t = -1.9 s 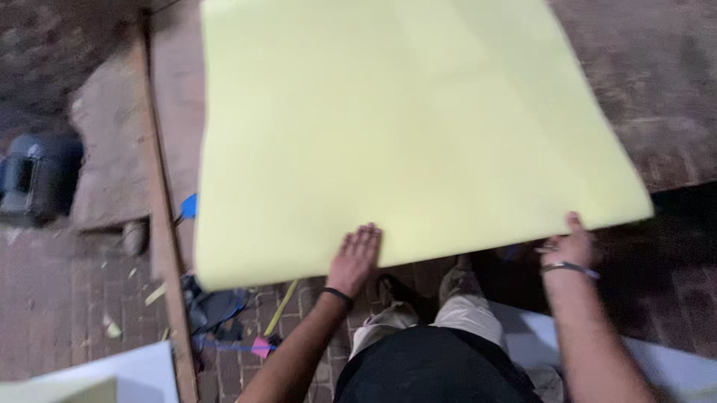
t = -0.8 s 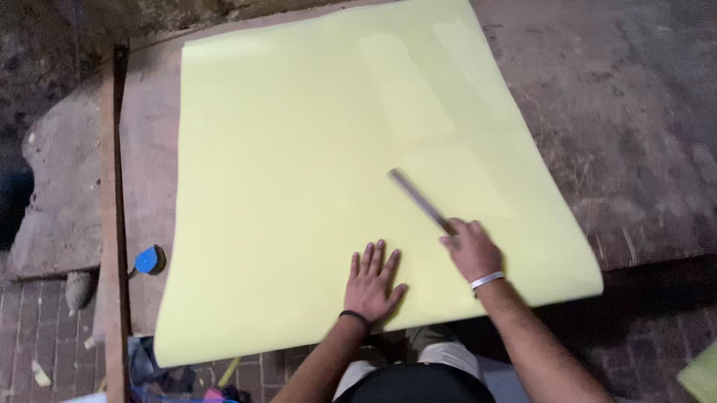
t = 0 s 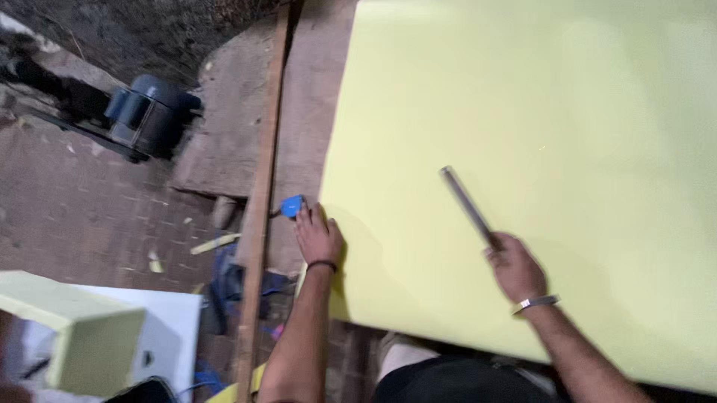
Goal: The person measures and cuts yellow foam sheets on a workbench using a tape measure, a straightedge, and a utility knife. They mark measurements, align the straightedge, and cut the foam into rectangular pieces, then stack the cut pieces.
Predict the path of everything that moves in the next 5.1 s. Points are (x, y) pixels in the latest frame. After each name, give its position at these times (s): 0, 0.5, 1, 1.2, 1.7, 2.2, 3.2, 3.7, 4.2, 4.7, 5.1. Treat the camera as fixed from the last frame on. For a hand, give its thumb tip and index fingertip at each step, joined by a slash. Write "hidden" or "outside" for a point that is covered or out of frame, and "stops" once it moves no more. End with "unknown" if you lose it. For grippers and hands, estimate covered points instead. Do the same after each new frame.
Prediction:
blue tape measure: (292, 206) (285, 160) (515, 240) (508, 223) (406, 196) (412, 200) (422, 214) (417, 209) (376, 200) (375, 198) (379, 191)
long steel blade: (479, 222) (482, 230) (540, 221) (671, 228) outside outside (449, 287) (474, 221) (477, 223) (443, 278) (439, 284)
left hand: (334, 217)/(316, 199) (304, 169)/(296, 152) (542, 251)/(526, 224) (526, 236)/(506, 218) (413, 199)/(410, 195) (419, 199)/(417, 195) (425, 209)/(424, 207) (421, 205)/(418, 206) (379, 201)/(378, 199) stops
right hand: (486, 247)/(495, 233) (467, 255)/(478, 249) (525, 256)/(521, 255) (630, 261)/(628, 245) outside outside (440, 282)/(461, 260) (459, 205)/(482, 207) (472, 204)/(478, 208) (444, 261)/(448, 264) (437, 267)/(447, 256)

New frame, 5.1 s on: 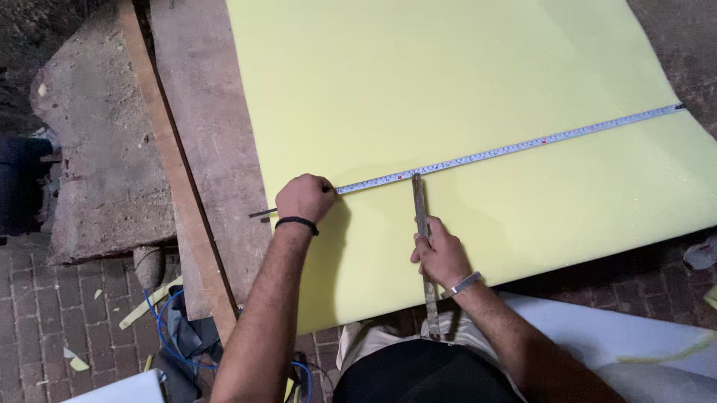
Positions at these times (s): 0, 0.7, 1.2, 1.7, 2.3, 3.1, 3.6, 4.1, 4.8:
blue tape measure: (326, 188) (323, 187) (327, 188) (329, 190) (329, 194) (329, 192) (329, 191) (315, 144) outside
long steel blade: (425, 252) (426, 252) (420, 255) (403, 253) (395, 254) (394, 249) (395, 253) (419, 215) (406, 143)
left hand: (328, 193)/(329, 192) (326, 192)/(329, 190) (329, 187)/(329, 185) (331, 190)/(330, 183) (330, 193)/(329, 185) (330, 192)/(329, 185) (331, 192)/(329, 186) (329, 151)/(324, 151) outside
right hand: (416, 237)/(419, 222) (418, 234)/(419, 221) (409, 234)/(419, 206) (393, 232)/(398, 201) (387, 233)/(391, 200) (387, 232)/(392, 202) (388, 236)/(392, 208) (406, 196)/(408, 169) (397, 135)/(402, 113)

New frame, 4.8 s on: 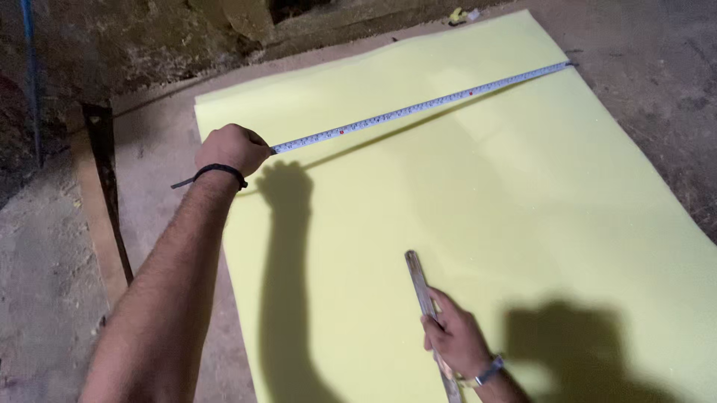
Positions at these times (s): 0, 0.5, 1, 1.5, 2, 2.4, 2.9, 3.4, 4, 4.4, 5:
blue tape measure: (258, 144) (253, 147) (256, 156) (258, 158) (257, 158) (252, 159) (193, 264) (65, 366) outside stops
long steel blade: (435, 330) (431, 314) (337, 217) (334, 212) (335, 221) (367, 276) (396, 340) (389, 389) outside outside outside
long wooden straightedge: (114, 285) (114, 285) (114, 285) (114, 285) (114, 285) (114, 285) (114, 285) (114, 285) outside outside outside
left hand: (269, 153)/(266, 151) (263, 146)/(263, 144) (264, 156)/(262, 152) (265, 158)/(264, 154) (264, 156)/(262, 152) (260, 153)/(260, 151) (205, 257)/(210, 253) (86, 349)/(47, 341) outside outside outside
right hand: (423, 320)/(426, 286) (422, 319)/(427, 284) (324, 194)/(327, 165) (323, 190)/(327, 164) (321, 191)/(323, 167) (351, 248)/(360, 216) (382, 322)/(388, 294) (372, 354)/(375, 323) (423, 386)/(415, 374) outside outside

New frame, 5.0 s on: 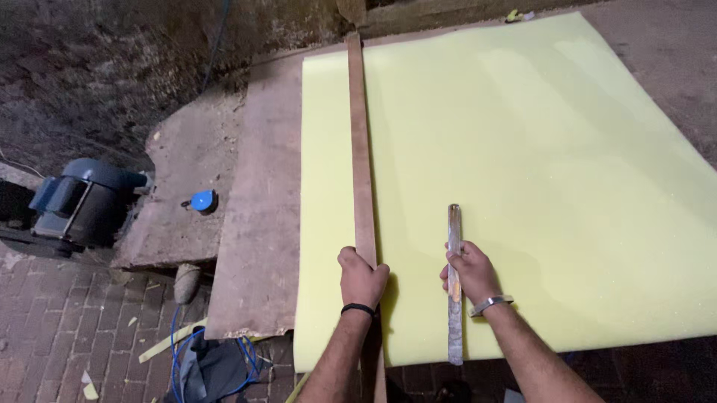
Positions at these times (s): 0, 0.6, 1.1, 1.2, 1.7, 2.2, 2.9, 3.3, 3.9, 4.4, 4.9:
long steel blade: (455, 283) (457, 282) (456, 269) (453, 268) (452, 276) (455, 273) (452, 275) (448, 276) (443, 198) (406, 110) (408, 110)
long wooden straightedge: (364, 207) (385, 221) (393, 239) (393, 241) (396, 251) (402, 249) (402, 253) (400, 257) (391, 192) (387, 161) (386, 154)
left hand: (380, 269)/(355, 256) (399, 268)/(374, 251) (415, 303)/(387, 260) (413, 306)/(387, 261) (412, 310)/(392, 268) (421, 310)/(400, 267) (428, 314)/(410, 273) (421, 317)/(405, 277) (394, 140)/(372, 120) (391, 133)/(370, 111) (388, 133)/(369, 110)
right hand: (450, 254)/(446, 250) (450, 247)/(449, 249) (422, 253)/(462, 241) (420, 255)/(462, 242) (418, 257)/(469, 249) (423, 256)/(466, 249) (424, 256)/(468, 248) (421, 258)/(463, 250) (427, 178)/(440, 176) (388, 101)/(409, 94) (386, 102)/(413, 92)

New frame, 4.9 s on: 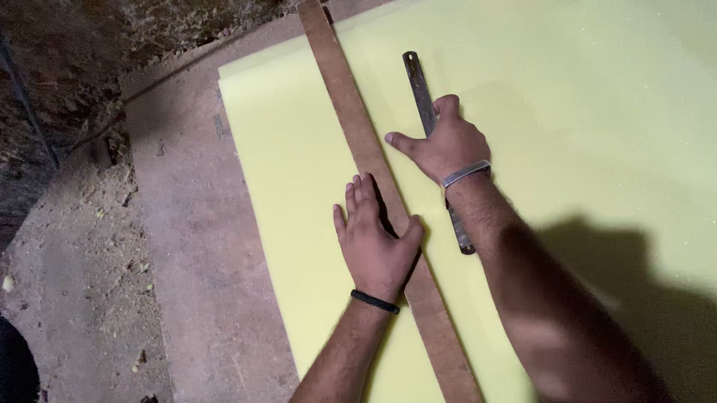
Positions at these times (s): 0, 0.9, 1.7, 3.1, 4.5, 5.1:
long steel blade: (438, 152) (431, 166) (413, 146) (493, 386) outside outside
long wooden straightedge: (401, 229) (408, 269) (432, 288) (455, 343) outside outside
left hand: (413, 221)/(362, 174) (411, 222)/(366, 176) (425, 291)/(386, 189) (442, 300)/(409, 245) outside outside
right hand: (391, 142)/(442, 108) (427, 186)/(460, 144) (433, 180)/(436, 156) outside/(500, 394) outside outside

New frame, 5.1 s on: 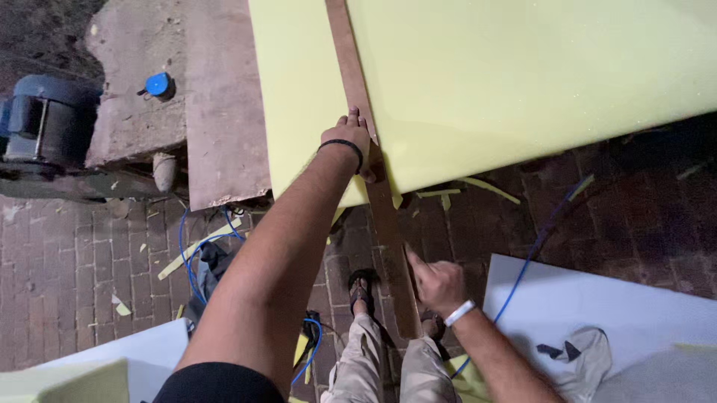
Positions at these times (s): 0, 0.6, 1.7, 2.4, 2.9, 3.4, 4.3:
yellow foam strip: (303, 73) (303, 73) (206, 120) (97, 155) (90, 188) (122, 244) (376, 156)
long steel blade: (410, 255) (435, 294) (324, 193) (290, 180) (240, 135) (170, 74) (593, 199)
long wooden straightedge: (367, 134) (356, 133) (266, 139) (232, 127) (185, 150) (146, 162) (146, 162)
left hand: (369, 185)/(358, 114) (367, 184)/(356, 122) (178, 245)/(170, 243) (61, 290)/(59, 280) (54, 290)/(55, 266) (35, 388)/(30, 354) (323, 248)/(329, 171)
right hand: (419, 261)/(406, 243) (445, 334)/(449, 307) (352, 244)/(351, 244) (316, 224)/(319, 223) (270, 205)/(267, 201) (168, 128)/(163, 127) (557, 225)/(545, 207)

